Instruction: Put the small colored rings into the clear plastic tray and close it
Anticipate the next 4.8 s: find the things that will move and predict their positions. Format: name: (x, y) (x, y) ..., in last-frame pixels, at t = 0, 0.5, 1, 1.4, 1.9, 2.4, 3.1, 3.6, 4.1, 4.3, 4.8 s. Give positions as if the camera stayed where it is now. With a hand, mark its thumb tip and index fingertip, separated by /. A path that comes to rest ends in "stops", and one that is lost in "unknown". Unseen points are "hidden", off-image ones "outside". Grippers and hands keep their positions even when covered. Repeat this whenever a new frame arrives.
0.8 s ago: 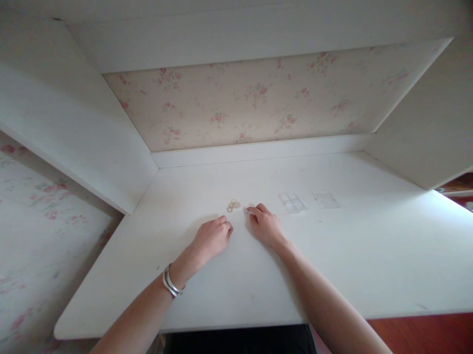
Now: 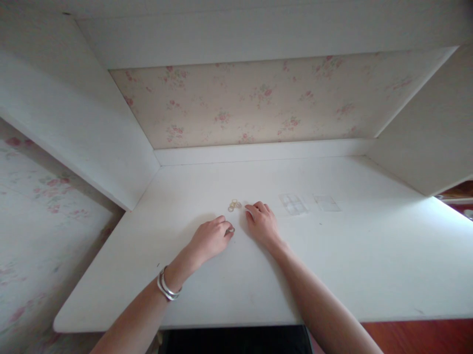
small pink ring: (239, 205) (237, 208) (241, 213) (231, 229) (231, 229) (231, 229) (231, 229) (231, 229) hidden hidden hidden
small pink ring: hidden hidden (239, 209) (239, 209) (239, 209) (239, 209) (239, 209) (239, 209) (239, 212) (241, 216) (239, 221)
small pink ring: (231, 208) (231, 208) (231, 208) (231, 208) (231, 208) (231, 208) (238, 208) (232, 225) (232, 230) stops
left hand: (232, 231)/(233, 233) (207, 217)/(209, 216) (207, 218)/(210, 218) (207, 219)/(210, 218) (207, 218)/(209, 218) (231, 214)/(233, 216) (238, 210)/(240, 213) (230, 225)/(234, 227) (229, 231)/(234, 232) (218, 221)/(222, 222) (213, 219)/(214, 219)
right hand: (249, 213)/(244, 207) (240, 211)/(238, 211) (242, 215)/(239, 214) (234, 231)/(229, 231) (236, 229)/(232, 229) (254, 207)/(251, 207) (257, 206)/(252, 206) (253, 208)/(249, 208) (244, 219)/(239, 212) (242, 219)/(239, 220) (241, 222)/(238, 224)

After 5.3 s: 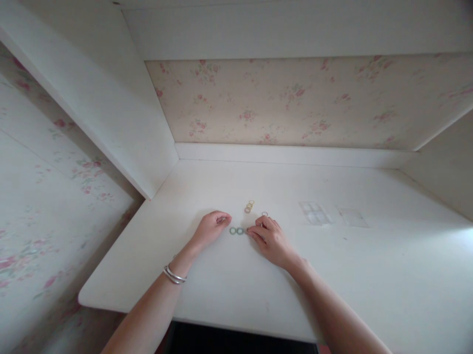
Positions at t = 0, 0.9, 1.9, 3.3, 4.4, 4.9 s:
small pink ring: (265, 213) (265, 213) (265, 214) (251, 228) (248, 231) (248, 231)
small yellow ring: hidden hidden hidden (252, 205) (250, 203) (260, 212)
left hand: (231, 218)/(232, 219) (250, 214)/(251, 214) (247, 214)/(246, 217) (233, 216)/(234, 217) (227, 214)/(229, 214) (228, 215)/(231, 216)
right hand: (253, 233)/(248, 233) (267, 219)/(262, 219) (273, 215)/(268, 215) (258, 229)/(252, 230) (255, 205)/(251, 204) (262, 214)/(260, 215)

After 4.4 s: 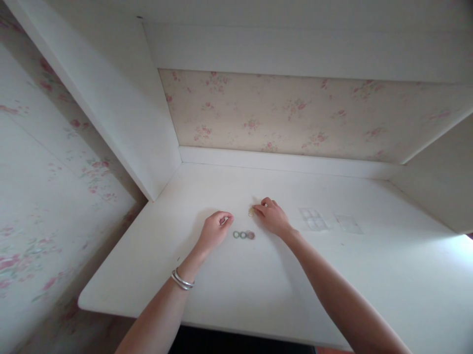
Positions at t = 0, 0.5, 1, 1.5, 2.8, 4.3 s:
small yellow ring: (253, 207) (262, 217) (263, 232) (259, 236) stops
left hand: (233, 218)/(234, 218) (233, 219)/(235, 219) (234, 220)/(235, 220) (236, 220)/(235, 220) (266, 233)/(263, 236) (231, 218)/(233, 220)
right hand: (258, 210)/(253, 209) (265, 218)/(263, 220) (268, 233)/(263, 234) (272, 233)/(267, 233) (280, 228)/(274, 229) (256, 216)/(252, 216)

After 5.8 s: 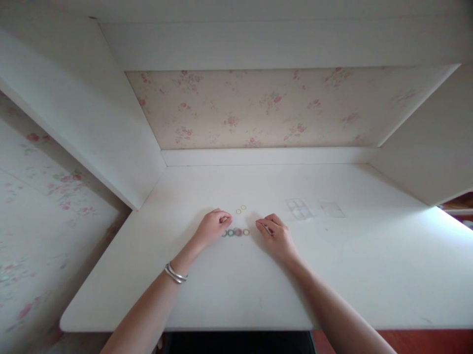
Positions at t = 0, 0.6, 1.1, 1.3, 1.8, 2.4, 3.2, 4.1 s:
clear plastic compartment tray: (299, 209) (299, 209) (299, 209) (299, 209) (299, 209) (299, 209) (299, 209) (283, 204)
small yellow ring: (239, 211) (242, 211) (249, 231) (248, 231) (246, 231) (246, 231) hidden hidden
small yellow ring: (243, 207) (243, 207) (243, 207) (243, 207) (243, 207) (248, 216) (246, 231) (245, 232)
left hand: (231, 219)/(233, 220) (243, 216)/(244, 219) (249, 230)/(250, 234) (251, 232)/(250, 237) (217, 211)/(216, 212) (209, 215)/(211, 216) stops
right hand: (260, 224)/(255, 225) (262, 223)/(257, 224) (263, 224)/(257, 224) (263, 223)/(257, 224) (259, 224)/(253, 218) (252, 217)/(249, 221) (252, 233)/(247, 234) (289, 213)/(286, 210)

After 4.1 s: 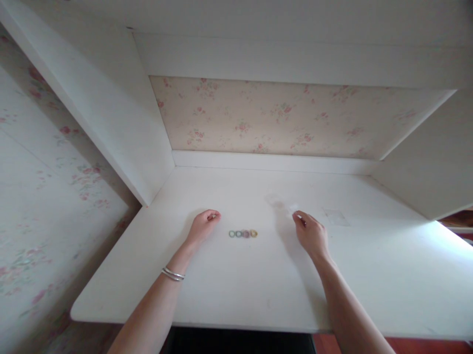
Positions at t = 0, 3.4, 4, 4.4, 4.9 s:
clear plastic compartment tray: (290, 208) (246, 209) (245, 209) (242, 212) (240, 216)
left hand: (220, 216)/(221, 217) (224, 220)/(225, 221) (234, 238)/(235, 238) (234, 238)/(235, 240) (232, 232)/(232, 236)
right hand: (296, 217)/(292, 215) (284, 212)/(275, 222) (256, 219)/(252, 215) (257, 222)/(251, 219) (257, 225)/(250, 221)

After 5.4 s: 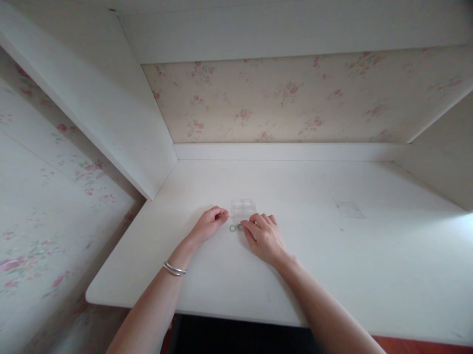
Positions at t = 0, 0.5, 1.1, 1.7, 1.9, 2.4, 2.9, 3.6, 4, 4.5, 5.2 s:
small green ring: (228, 213) (239, 201) (238, 205) stops
small green ring: (233, 228) (233, 228) (240, 225) (245, 201) (244, 203) stops
small green ring: hidden hidden (236, 228) (232, 228) (232, 228) (232, 212) (241, 200) (239, 205) stops
small blue-gray ring: (240, 227) (240, 227) (240, 227) (240, 227) (240, 227) (240, 227) (240, 227) (241, 227) (242, 227) (238, 211) (239, 211)
left hand: (230, 215)/(229, 219) (240, 201)/(241, 203) (232, 224)/(234, 227) (233, 231)/(233, 234) (232, 232)/(233, 235) (234, 213)/(234, 217) (242, 200)/(243, 203) (240, 229)/(242, 230) (239, 229)/(241, 231) (238, 212)/(240, 212) (232, 220)/(237, 219)
right hand: (247, 227)/(242, 223) (239, 232)/(237, 235) (243, 224)/(239, 223) (245, 200)/(242, 202) (254, 201)/(252, 203) (264, 210)/(260, 211) (265, 212)/(259, 214) (256, 218)/(252, 220) (255, 219)/(251, 220) (245, 232)/(241, 230) (244, 231)/(240, 232)

